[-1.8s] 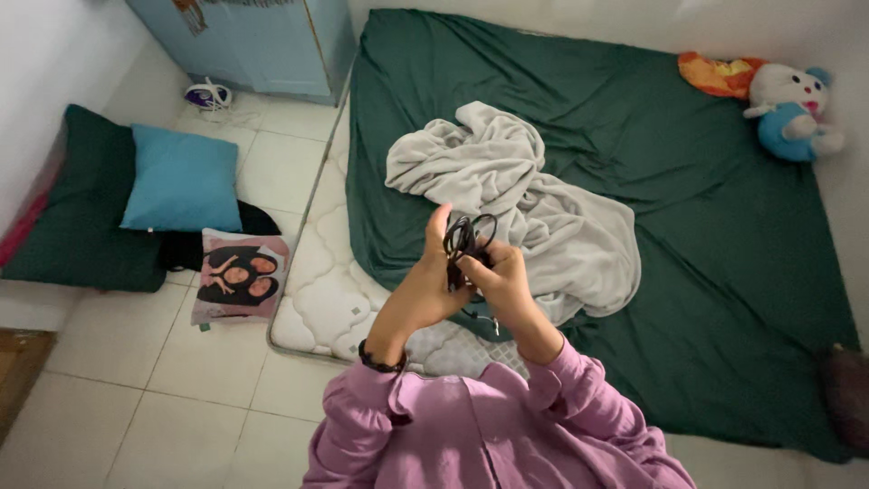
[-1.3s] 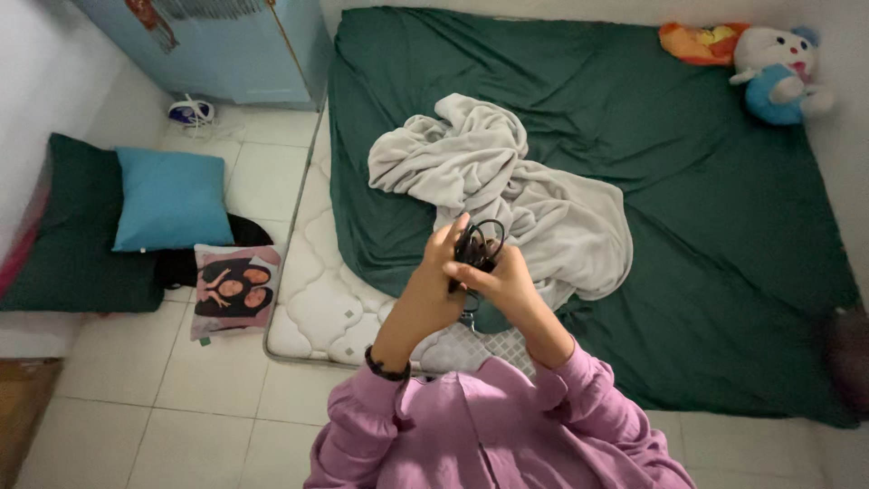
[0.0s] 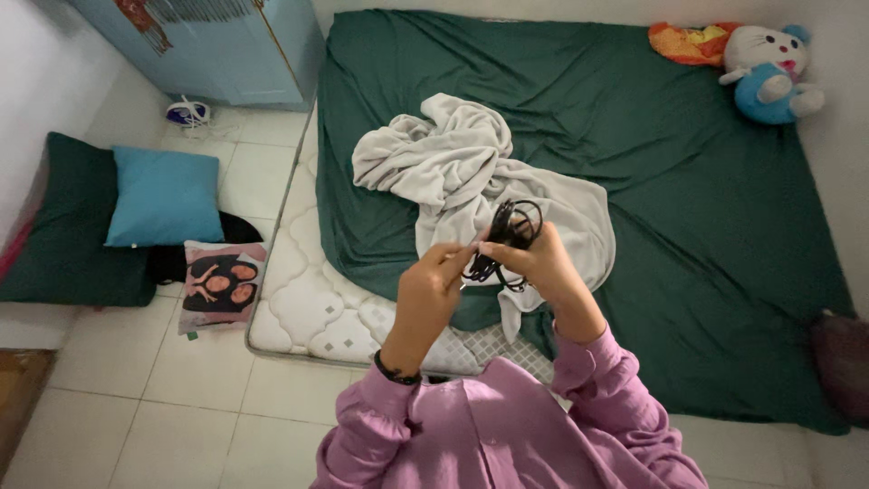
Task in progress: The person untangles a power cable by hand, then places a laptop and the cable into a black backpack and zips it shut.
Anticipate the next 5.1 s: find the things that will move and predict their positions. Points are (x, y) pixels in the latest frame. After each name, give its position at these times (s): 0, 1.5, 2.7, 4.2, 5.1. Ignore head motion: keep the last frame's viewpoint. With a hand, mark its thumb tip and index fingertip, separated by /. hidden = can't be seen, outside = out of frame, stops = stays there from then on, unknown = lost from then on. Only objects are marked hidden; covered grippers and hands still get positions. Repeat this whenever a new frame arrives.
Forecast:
black power cable with adapter: (505, 244) (491, 252) (445, 250) (474, 246) (433, 244)
left hand: (459, 272)/(475, 245) (465, 261)/(467, 252) (431, 254)/(425, 246) (465, 261)/(456, 253) (432, 251)/(423, 248)
right hand: (486, 248)/(485, 242) (474, 245)/(476, 258) (489, 270)/(474, 260) (513, 237)/(510, 253) (504, 250)/(489, 238)

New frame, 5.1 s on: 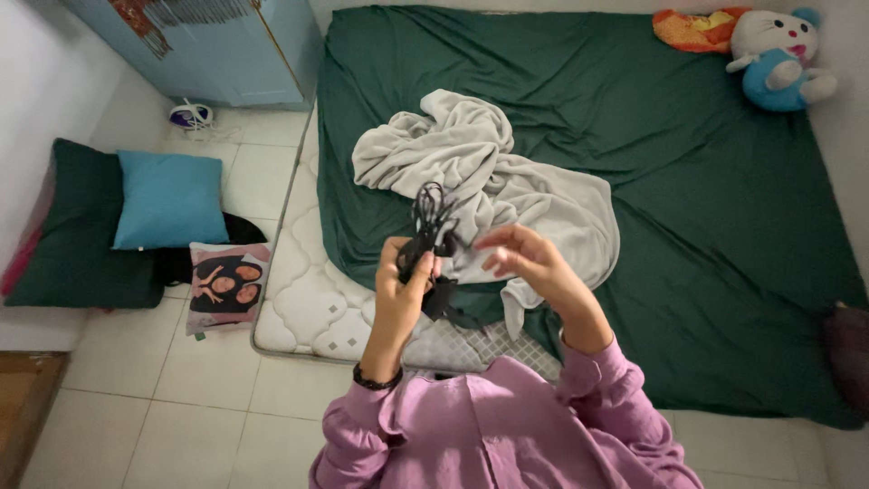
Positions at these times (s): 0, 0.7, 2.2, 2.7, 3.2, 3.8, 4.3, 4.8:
black power cable with adapter: (429, 249) (423, 240) (424, 242) (412, 235) (449, 278) (447, 264) (453, 258) (455, 268)
left hand: (429, 256)/(420, 253) (425, 253)/(414, 248) (423, 259)/(431, 250) (417, 253)/(408, 238) (443, 288)/(444, 268) (437, 276)/(439, 256) (454, 273)/(438, 252) (428, 251)/(419, 276)
right hand: (501, 254)/(486, 242) (504, 247)/(490, 248) (506, 254)/(490, 260) (513, 272)/(506, 280) (466, 270)/(457, 257) (481, 237)/(461, 247) (481, 219)/(474, 248) (468, 235)/(466, 266)

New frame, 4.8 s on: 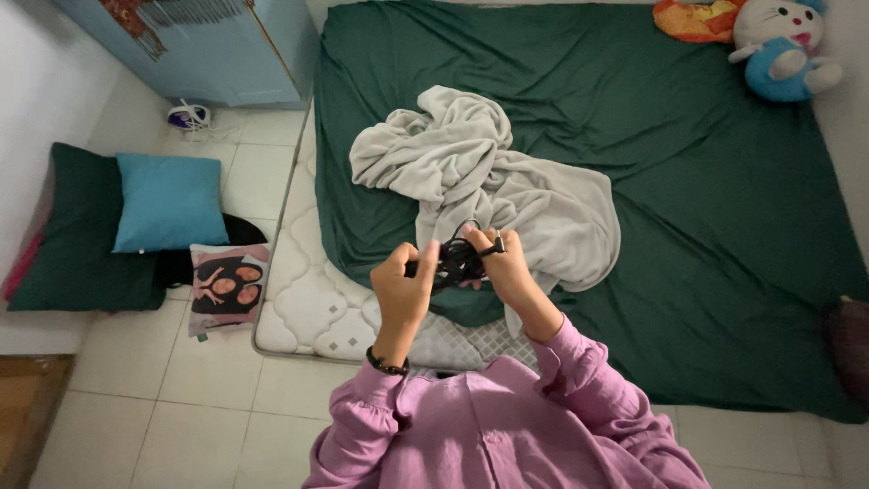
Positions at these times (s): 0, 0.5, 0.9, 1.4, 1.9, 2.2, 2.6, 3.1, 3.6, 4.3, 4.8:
black power cable with adapter: (455, 261) (458, 257) (457, 261) (460, 270) (441, 243) (437, 238) (427, 236) (420, 242) (442, 271) (465, 294) (459, 314)
left hand: (427, 244)/(419, 269) (435, 251)/(431, 255) (452, 255)/(438, 253) (459, 298)/(446, 281) (450, 267)/(428, 253) (434, 259)/(425, 245) (426, 256)/(421, 241) (416, 255)/(408, 237) (432, 275)/(438, 262) (458, 314)/(440, 289) (452, 338)/(451, 301)
right hand: (468, 227)/(466, 259) (483, 209)/(469, 244) (465, 226)/(465, 244) (465, 228)/(470, 253) (452, 267)/(444, 259) (449, 252)/(453, 267) (449, 259)/(452, 265) (431, 283)/(440, 280) (445, 262)/(459, 276) (446, 262)/(461, 270) (432, 288)/(452, 298)

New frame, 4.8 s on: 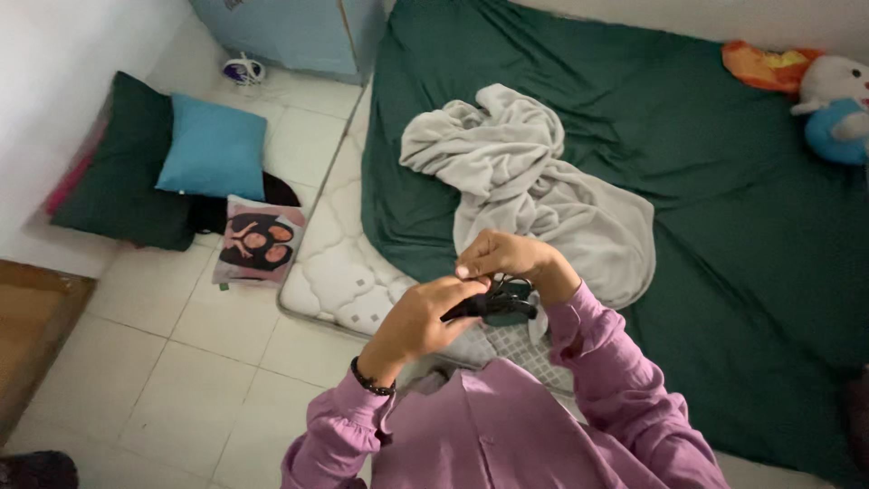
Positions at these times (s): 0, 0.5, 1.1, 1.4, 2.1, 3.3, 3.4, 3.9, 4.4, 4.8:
black power cable with adapter: (486, 302) (406, 292) (257, 320) (160, 335) (65, 279) outside outside outside outside outside
left hand: (478, 323)/(484, 287) (392, 315)/(383, 278) (235, 343)/(220, 315) (161, 354)/(131, 326) (62, 296)/(31, 282) outside outside outside outside outside
right hand: (461, 272)/(479, 285) (404, 264)/(394, 261) (273, 306)/(266, 307) (163, 324)/(176, 322) (75, 279)/(66, 273) outside outside outside outside outside

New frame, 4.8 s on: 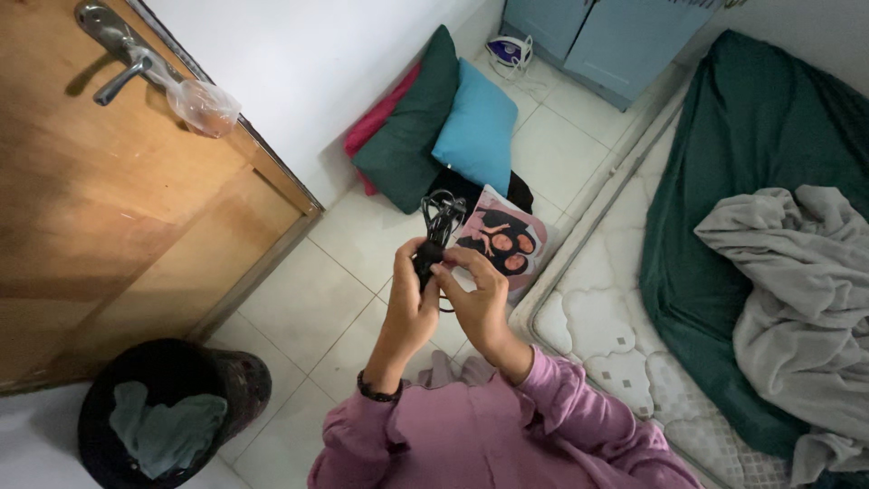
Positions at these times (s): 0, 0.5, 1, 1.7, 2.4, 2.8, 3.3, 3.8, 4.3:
black power cable with adapter: (434, 242) (445, 241) (470, 193) (479, 80) (477, 90) (478, 101) (483, 101) (502, 89) (499, 93)
pink photo-print cushion: (501, 240) (501, 240) (501, 240) (501, 240) (495, 190) (512, 186) (551, 145) (584, 120) (590, 136)
black backpack: (478, 192) (478, 192) (478, 192) (478, 192) (478, 192) (478, 192) (478, 192) (478, 192) (468, 172)
left hand: (436, 274)/(427, 241) (441, 275)/(433, 239) (446, 221)/(446, 197) (469, 107)/(472, 93) (471, 102)/(474, 101) (468, 114)/(471, 110) (481, 106)/(485, 104) (500, 97)/(501, 97) (497, 100)/(497, 100)
right hand: (438, 267)/(447, 253) (445, 264)/(456, 254) (454, 199)/(468, 195) (470, 90)/(478, 88) (506, 179)/(506, 187) (514, 188)/(509, 194) (552, 144)/(551, 148) (564, 125)/(566, 129) (499, 159)/(511, 172)

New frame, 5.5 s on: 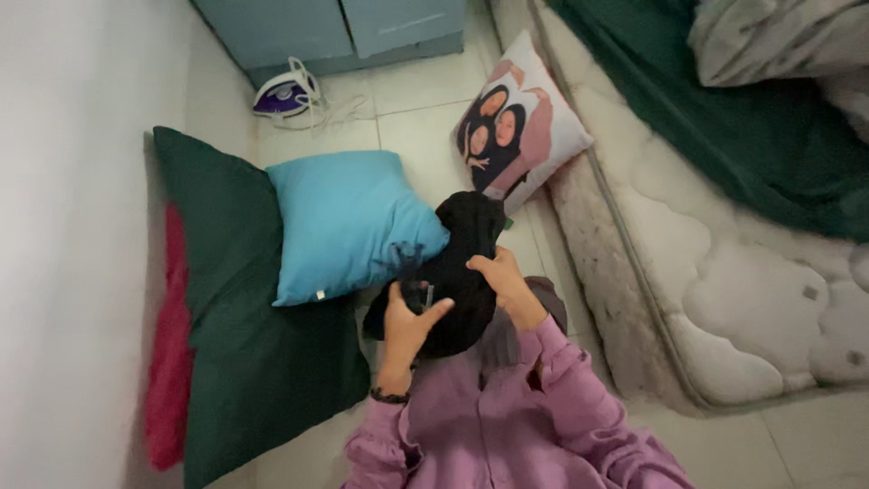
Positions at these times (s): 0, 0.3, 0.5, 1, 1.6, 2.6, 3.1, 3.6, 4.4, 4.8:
black power cable with adapter: (411, 283) (485, 307) (516, 298) (776, 223) outside (845, 198) outside outside outside outside
black backpack: (452, 278) (493, 309) (539, 325) outside outside outside outside outside outside (850, 193)
left hand: (447, 301)/(412, 280) (497, 340)/(479, 310) (524, 331)/(517, 315) (779, 269)/(772, 249) outside (857, 219)/(848, 224) outside outside (771, 211)/(780, 212) (723, 180)/(725, 171)
right hand: (471, 260)/(469, 254) (503, 282)/(503, 277) (546, 289)/(541, 278) (847, 210)/(826, 185) outside outside (839, 288)/(842, 271) outside outside outside

